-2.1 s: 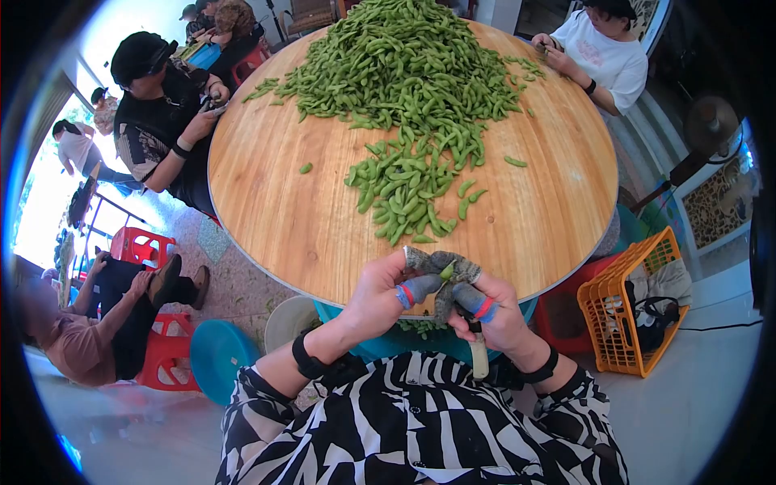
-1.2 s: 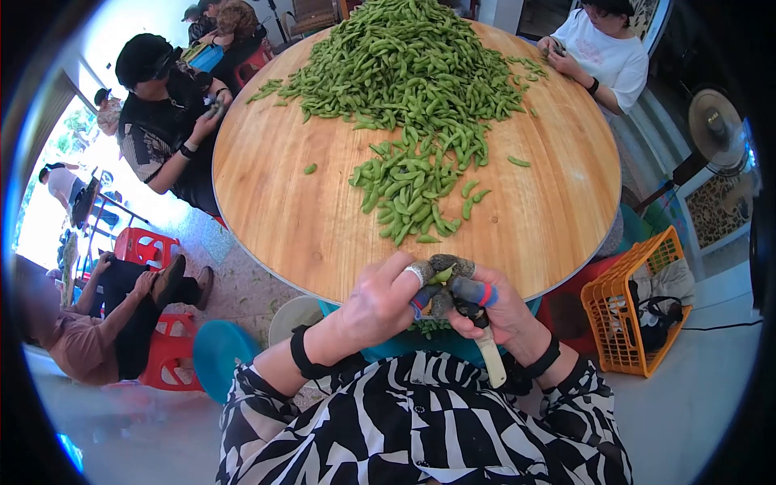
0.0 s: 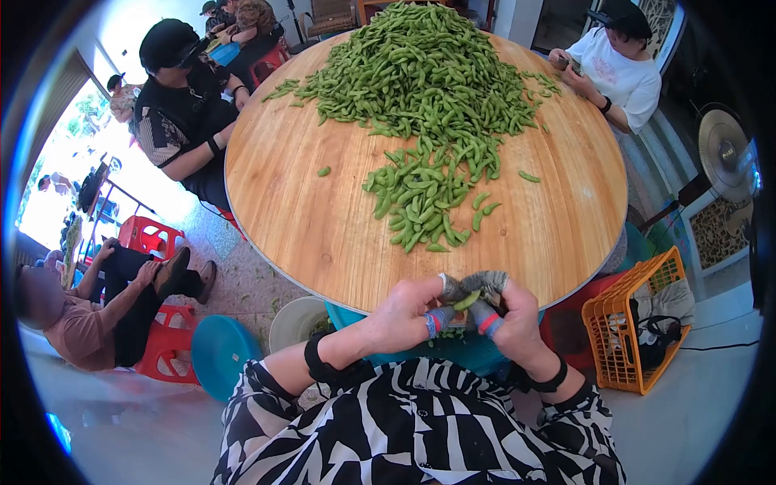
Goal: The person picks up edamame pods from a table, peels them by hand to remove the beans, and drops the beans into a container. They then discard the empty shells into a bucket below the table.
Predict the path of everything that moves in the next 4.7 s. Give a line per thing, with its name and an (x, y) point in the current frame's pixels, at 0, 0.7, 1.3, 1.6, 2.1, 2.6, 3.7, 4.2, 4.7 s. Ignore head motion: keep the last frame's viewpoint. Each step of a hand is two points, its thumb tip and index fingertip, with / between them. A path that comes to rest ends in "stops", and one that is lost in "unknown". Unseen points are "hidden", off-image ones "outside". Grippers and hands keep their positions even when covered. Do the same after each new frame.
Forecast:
small knife with cream handle: hidden (502, 355) (512, 346) (501, 347) (482, 347) (485, 349) (476, 350) (470, 343) hidden
green edamame pod: hidden hidden hidden hidden (457, 262) (459, 268) (453, 269) (451, 264) (451, 290)
left hand: (449, 312)/(461, 300) (307, 303)/(320, 292) (398, 253)/(412, 242) (395, 253)/(411, 239) (443, 273)/(446, 250) (448, 282)/(443, 250) (434, 280)/(440, 262) (430, 278)/(430, 268) (437, 311)/(438, 295)
right hand: (473, 307)/(469, 287) (490, 302)/(468, 293) (493, 283)/(481, 271) (459, 310)/(460, 296) (476, 285)/(456, 267) (478, 285)/(453, 268) (471, 275)/(451, 281) (456, 279)/(451, 267) (456, 301)/(457, 284)

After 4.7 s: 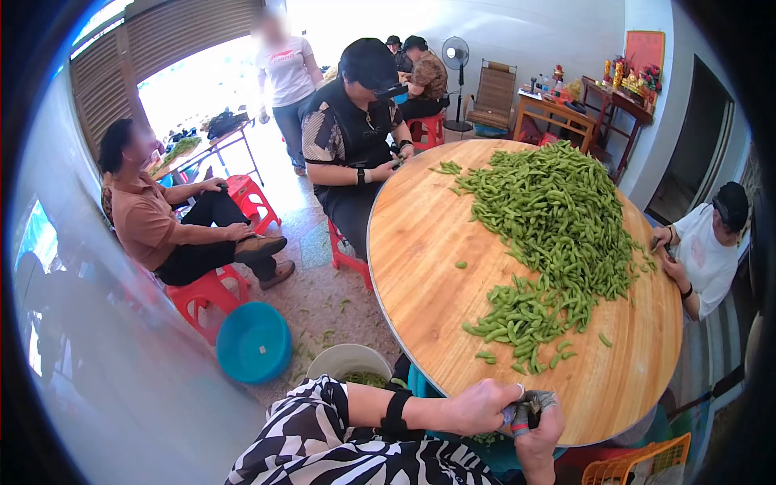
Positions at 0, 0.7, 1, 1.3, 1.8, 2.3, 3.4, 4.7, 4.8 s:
green edamame pod: (524, 401) (505, 415) (463, 402) (423, 388) hidden hidden hidden hidden hidden
left hand: (505, 412)/(513, 401) (482, 417)/(495, 408) (489, 430)/(511, 427) (405, 382)/(423, 375) (495, 347)/(498, 338) (481, 329)/(487, 318) (526, 387)/(533, 364) (516, 397)/(524, 378) (508, 395)/(524, 382)
right hand: (522, 411)/(531, 399) (531, 444)/(534, 433) (507, 463)/(507, 448) (558, 420)/(542, 414) (545, 424)/(528, 413) (549, 405)/(541, 386) (543, 400)/(533, 383) (549, 398)/(529, 398) (544, 397)/(527, 397)

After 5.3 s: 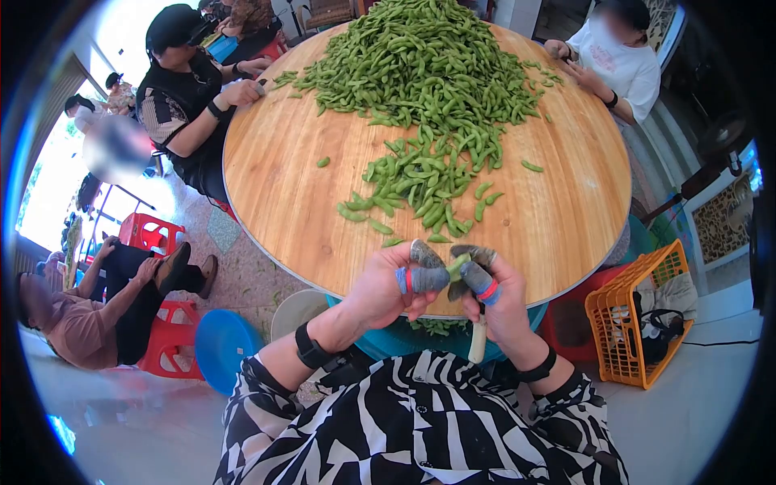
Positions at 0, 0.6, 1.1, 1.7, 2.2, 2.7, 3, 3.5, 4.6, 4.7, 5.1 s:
small knife with cream handle: (479, 332) (482, 339) (480, 350) hidden hidden hidden hidden (482, 355) (477, 348) stops
green edamame pod: (457, 266) hidden hidden (446, 329) (452, 333) (463, 343) (370, 319) hidden hidden hidden hidden
left hand: (439, 272)/(436, 270) (447, 282)/(442, 287) (455, 308)/(450, 312) (436, 326)/(439, 324) (447, 322)/(450, 328) (447, 347)/(458, 342) (344, 332)/(369, 312) (350, 230)/(351, 217) (428, 279)/(434, 258) (429, 277)/(434, 257) (428, 282)/(437, 266)
right hand: (467, 269)/(458, 257) (460, 293)/(462, 282) (460, 314)/(459, 298) (461, 323)/(454, 311) (461, 322)/(460, 311) (473, 341)/(473, 323) (453, 343)/(445, 330) (478, 297)/(449, 299) (473, 283)/(444, 273) (470, 284)/(441, 272) (470, 276)/(446, 268)

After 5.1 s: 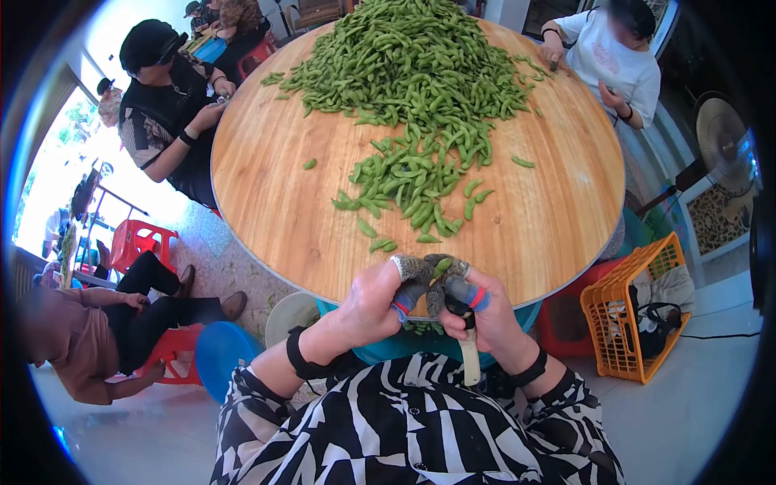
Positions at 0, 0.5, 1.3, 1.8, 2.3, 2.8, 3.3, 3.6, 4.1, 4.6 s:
small knife with cream handle: (469, 348) (471, 358) (468, 354) (473, 327) (471, 339) (470, 351) (468, 361) (474, 345) stops
green edamame pod: (441, 267) (444, 277) (440, 260) (445, 272) (415, 321) (385, 365) hidden hidden hidden hidden
green edamame pod: (366, 227) (366, 227) (366, 227) (366, 227) (366, 227) (366, 227) (391, 240) (407, 248) (434, 263) (439, 268)
left hand: (417, 285)/(425, 269) (421, 288)/(428, 267) (426, 273)/(424, 262) (425, 274)/(422, 278) (432, 283)/(424, 295) (368, 367)/(362, 357) (361, 233)/(368, 218) (393, 248)/(387, 239) (428, 270)/(422, 248) (430, 270)/(423, 250)
right hand: (458, 279)/(434, 270) (465, 279)/(434, 283) (455, 274)/(436, 269) (437, 282)/(443, 250) (441, 302)/(442, 283) (440, 343)/(431, 325) (472, 289)/(440, 299) (474, 269)/(441, 270) (461, 278)/(435, 268) (466, 273)/(437, 267)

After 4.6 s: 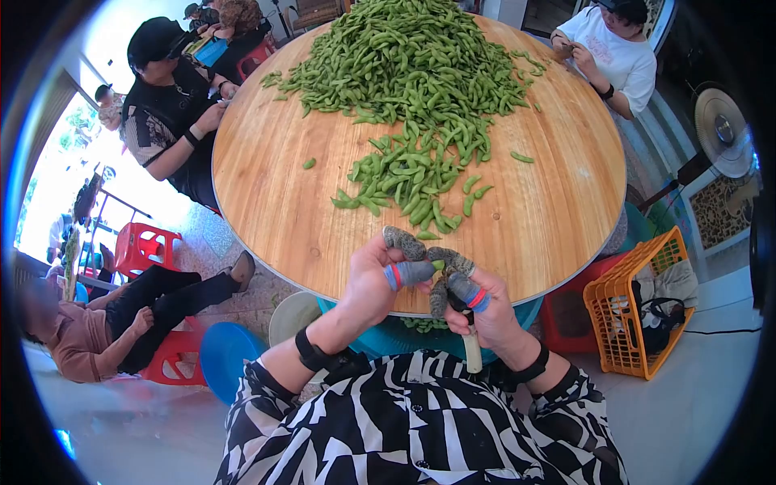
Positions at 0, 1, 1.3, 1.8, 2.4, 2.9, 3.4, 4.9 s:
small knife with cream handle: (470, 342) (480, 331) (490, 328) (505, 322) (520, 316) (482, 343) (470, 345) hidden
green edamame pod: (438, 264) (431, 273) (425, 303) (413, 350) hidden hidden hidden hidden
short green edamame pod: (378, 242) (378, 242) (378, 242) (378, 242) hidden hidden (430, 267) (441, 321)
left hand: (428, 267)/(421, 247) (418, 267)/(418, 275) (426, 270)/(425, 281) (400, 358)/(398, 344) (370, 254)/(386, 242) (377, 262)/(376, 249) (423, 280)/(411, 248) (440, 299)/(442, 267)
right hand: (463, 269)/(435, 263) (446, 284)/(440, 266) (429, 291)/(436, 266) (454, 342)/(449, 325) (453, 320)/(453, 308) (453, 291)/(436, 269) (452, 286)/(429, 261) (453, 313)/(454, 285)

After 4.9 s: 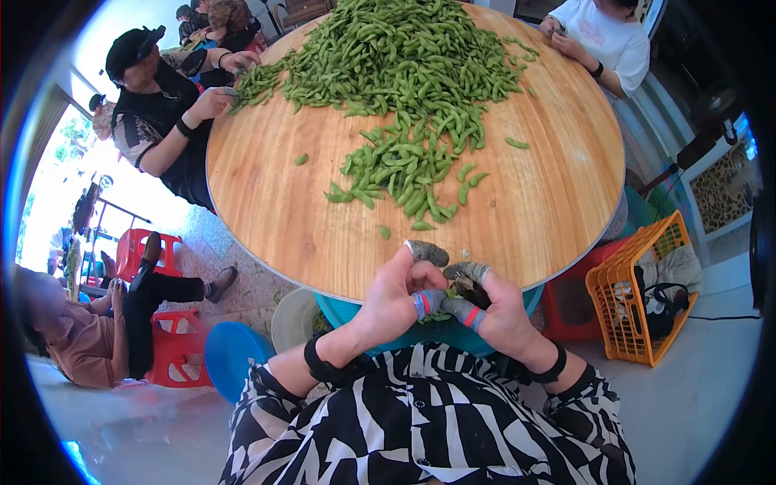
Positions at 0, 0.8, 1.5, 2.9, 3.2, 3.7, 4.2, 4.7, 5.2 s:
small knife with cream handle: hidden (494, 341) (469, 335) hidden hidden (492, 339) (484, 329) (471, 328) (468, 333)
green edamame pod: (423, 226) (434, 242) (443, 258) (437, 312) hidden hidden hidden hidden hidden
left hand: (436, 290)/(437, 257) (426, 236)/(423, 227) (434, 267)/(429, 245) (414, 326)/(424, 303) (313, 321)/(317, 308) (403, 208)/(421, 200) (405, 220)/(416, 209) (445, 249)/(442, 225) (434, 253)/(432, 226)
right hand: (450, 304)/(450, 276) (471, 286)/(457, 277) (465, 272)/(439, 258) (459, 335)/(459, 319) (452, 331)/(449, 314) (478, 284)/(457, 272) (476, 262)/(454, 250) (477, 248)/(451, 244) (473, 250)/(442, 256)

